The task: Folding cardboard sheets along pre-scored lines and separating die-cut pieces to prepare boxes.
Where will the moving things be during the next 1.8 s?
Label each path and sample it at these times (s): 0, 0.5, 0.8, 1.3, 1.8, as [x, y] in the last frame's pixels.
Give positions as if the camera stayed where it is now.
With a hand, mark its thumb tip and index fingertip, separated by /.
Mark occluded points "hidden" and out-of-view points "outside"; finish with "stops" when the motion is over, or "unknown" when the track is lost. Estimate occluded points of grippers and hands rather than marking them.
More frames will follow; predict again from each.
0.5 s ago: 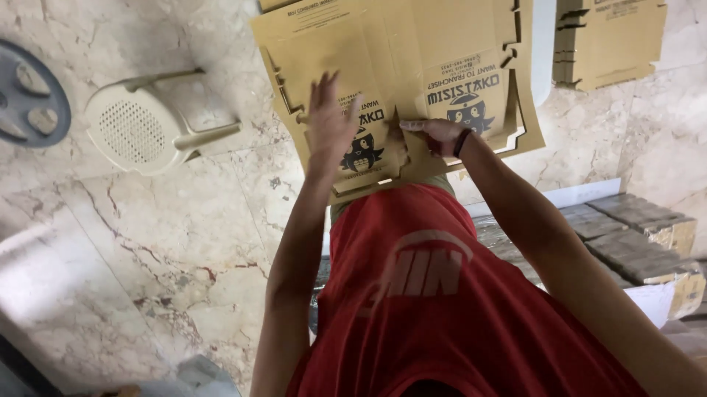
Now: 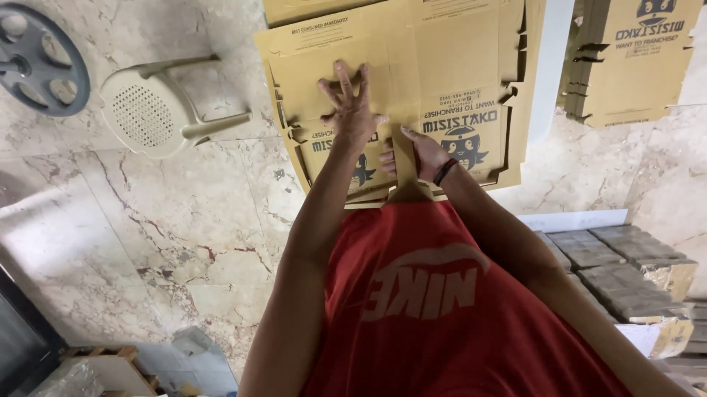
left hand: [371, 119]/[362, 63] [360, 118]/[362, 65] [347, 113]/[359, 62] [356, 117]/[364, 72] [393, 144]/[387, 146]
right hand: [402, 125]/[384, 148] [401, 125]/[391, 144] [414, 126]/[401, 152] [389, 133]/[382, 148] [401, 164]/[406, 171]

